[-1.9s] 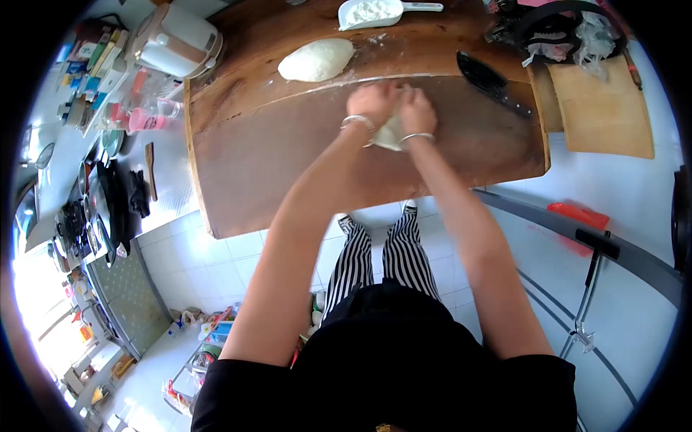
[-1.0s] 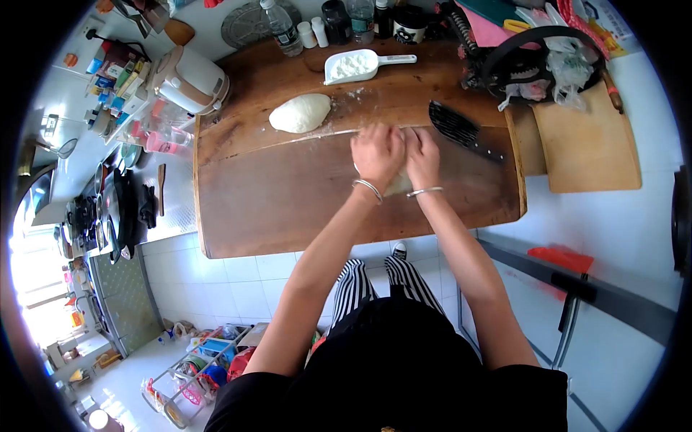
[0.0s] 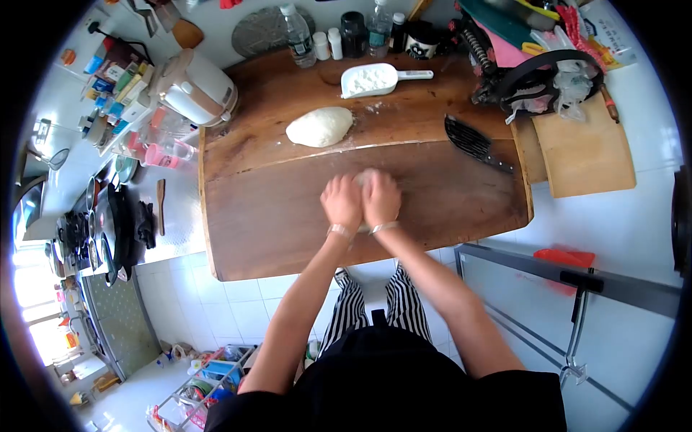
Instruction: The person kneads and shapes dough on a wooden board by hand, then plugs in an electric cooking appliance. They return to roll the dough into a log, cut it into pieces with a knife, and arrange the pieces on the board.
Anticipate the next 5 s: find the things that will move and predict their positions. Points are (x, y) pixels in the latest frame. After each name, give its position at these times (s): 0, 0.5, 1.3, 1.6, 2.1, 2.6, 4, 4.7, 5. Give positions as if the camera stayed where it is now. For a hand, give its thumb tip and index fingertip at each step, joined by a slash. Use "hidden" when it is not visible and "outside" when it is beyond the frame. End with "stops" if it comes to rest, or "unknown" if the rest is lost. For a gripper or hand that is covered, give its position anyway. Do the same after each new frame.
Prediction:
white dough lump: (362, 192) (329, 228) (335, 227) (336, 240) (333, 252) (385, 203) (397, 189) (389, 183) (392, 188)
left hand: (354, 184)/(353, 176) (305, 209)/(309, 203) (341, 219)/(329, 203) (342, 253)/(329, 235) (322, 268)/(321, 243) (384, 212)/(379, 187) (386, 157)/(384, 159) (388, 148)/(382, 154) (391, 179)/(388, 175)
right hand: (365, 182)/(367, 175) (355, 162)/(354, 154) (370, 78)/(368, 80) (404, 120)/(404, 119) (362, 198)/(362, 190) (396, 192)/(400, 184) (411, 159)/(408, 160) (396, 146)/(394, 151) (395, 180)/(396, 174)

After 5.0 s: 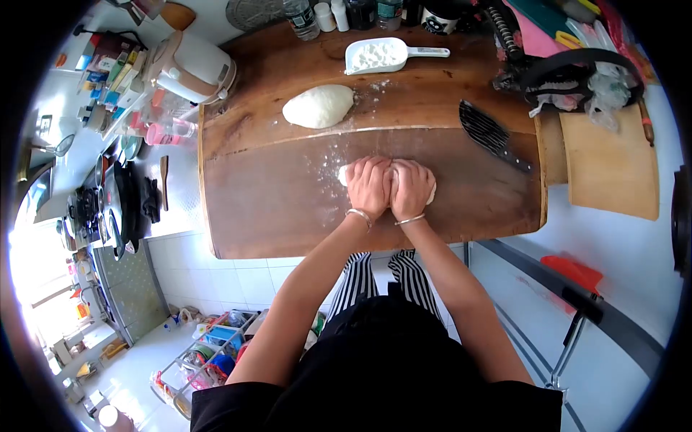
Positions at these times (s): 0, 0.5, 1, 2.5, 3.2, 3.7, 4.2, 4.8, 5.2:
white dough lump: (389, 181) (354, 182) (332, 176) (382, 190) (409, 173) (417, 160) (391, 202) (395, 213) (398, 179)
left hand: (388, 171)/(386, 167) (355, 142)/(351, 143) (318, 130)/(318, 138) (390, 211)/(397, 215) (399, 137)/(394, 140) (420, 123)/(413, 126) (376, 166)/(372, 170) (398, 212)/(397, 205) (400, 143)/(394, 145)
right hand: (393, 172)/(395, 166) (362, 145)/(366, 146) (328, 131)/(336, 134) (400, 177)/(404, 173) (408, 131)/(412, 134) (426, 122)/(427, 127) (382, 162)/(383, 161) (403, 208)/(402, 199) (406, 142)/(411, 149)

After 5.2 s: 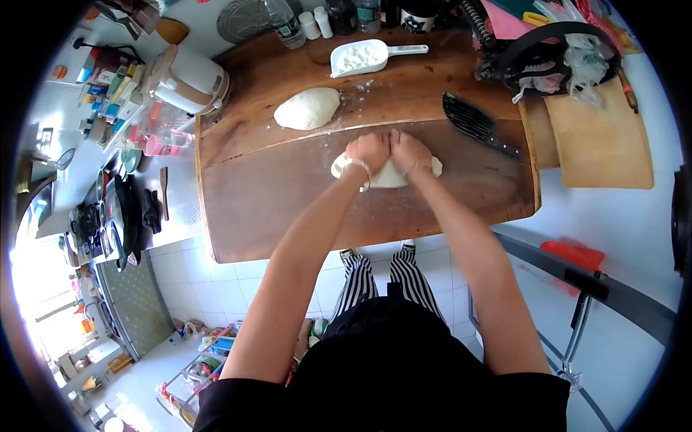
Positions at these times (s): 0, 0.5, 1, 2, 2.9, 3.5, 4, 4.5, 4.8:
white dough lump: (387, 171) (395, 140) (386, 181) (389, 181) (383, 179) (388, 181) (392, 164) (383, 107) (359, 155)
left hand: (387, 136)/(381, 139) (396, 112)/(390, 115) (383, 152)/(379, 153) (409, 160)/(404, 159) (381, 160)/(368, 141) (381, 134)/(381, 136) (389, 129)/(386, 129) (385, 77)/(380, 77) (355, 124)/(352, 124)
right hand: (392, 135)/(398, 142) (403, 107)/(403, 107) (388, 150)/(388, 146) (414, 183)/(418, 173) (382, 162)/(393, 144) (392, 125)/(385, 132) (399, 130)/(400, 128) (392, 80)/(395, 74) (367, 124)/(373, 126)

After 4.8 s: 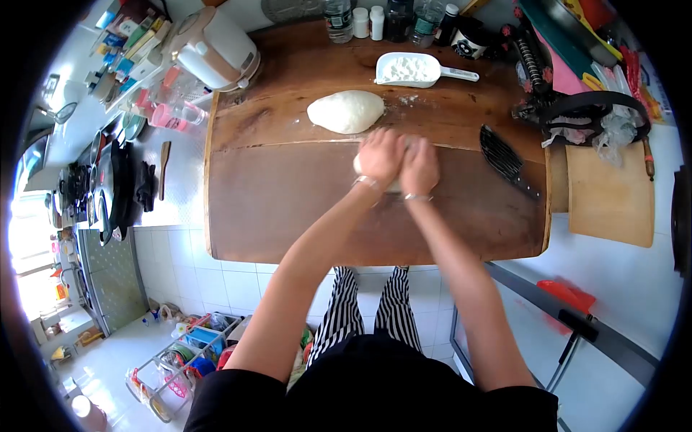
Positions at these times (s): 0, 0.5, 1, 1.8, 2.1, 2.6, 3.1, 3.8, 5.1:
white dough lump: (396, 173) (357, 215) (367, 207) (380, 236) (359, 242) (406, 212) (414, 173) (421, 179) (398, 180)
left hand: (399, 139)/(394, 138) (349, 196)/(346, 193) (350, 183)/(354, 179) (365, 256)/(367, 238) (347, 258)/(353, 238) (406, 220)/(411, 197) (417, 130)/(412, 135) (420, 179)/(421, 165) (395, 129)/(391, 131)
right hand: (411, 143)/(414, 145) (364, 198)/(364, 189) (404, 70)/(397, 63) (422, 156)/(424, 157) (405, 182)/(401, 178) (420, 197)/(419, 187) (423, 135)/(425, 134) (428, 179)/(429, 168) (410, 124)/(410, 122)

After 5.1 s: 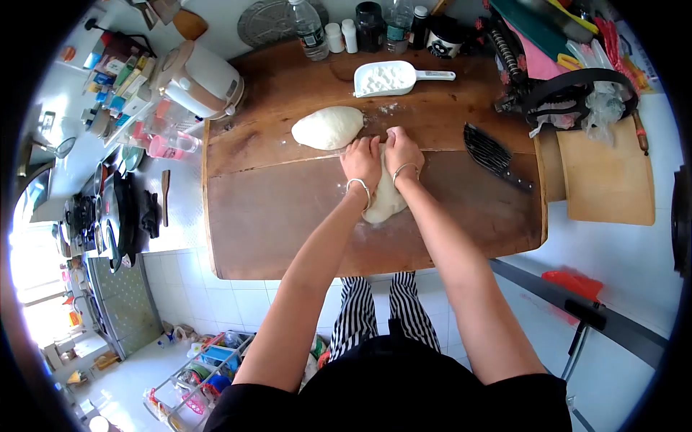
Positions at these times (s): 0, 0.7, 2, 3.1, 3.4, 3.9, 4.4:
white dough lump: (385, 189) (384, 186) (345, 222) (382, 216) (431, 190) (434, 176) (441, 200)
left hand: (376, 139)/(373, 142) (379, 180)/(377, 164) (337, 216)/(335, 208) (359, 218)/(362, 216) (415, 194)/(418, 195) (426, 139)/(421, 143) (438, 187)/(434, 183)
right hand: (390, 133)/(391, 131) (385, 179)/(387, 167) (347, 217)/(344, 208) (399, 208)/(401, 204) (435, 164)/(437, 155) (435, 138)/(436, 133) (448, 189)/(447, 183)

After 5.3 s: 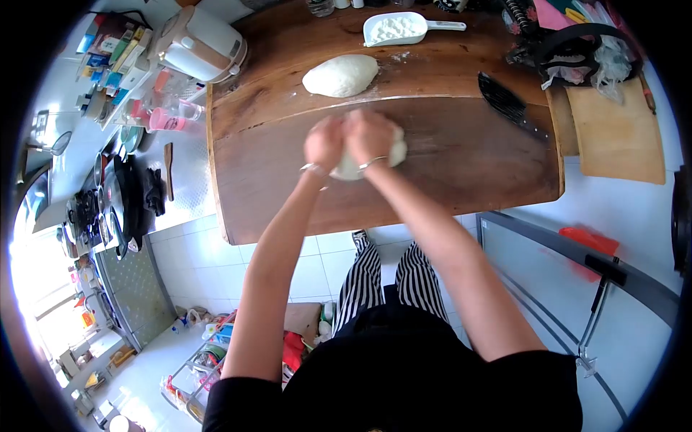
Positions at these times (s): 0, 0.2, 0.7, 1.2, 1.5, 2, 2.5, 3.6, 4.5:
white dough lump: (362, 153) (331, 185) (450, 167) (458, 179) (458, 172) (443, 155) (449, 144) (475, 137) (470, 123)
left hand: (341, 123)/(341, 123) (291, 174)/(296, 179) (449, 127)/(442, 133) (464, 140)/(453, 146) (460, 173)/(456, 162) (449, 124)/(440, 124) (422, 115)/(413, 105) (466, 103)/(461, 104) (464, 108)/(461, 101)
right hand: (350, 121)/(354, 124) (296, 170)/(304, 173) (457, 124)/(458, 125) (470, 137)/(465, 138) (464, 170)/(463, 160) (455, 117)/(453, 124) (434, 125)/(438, 108) (475, 103)/(473, 98) (476, 108)/(473, 99)

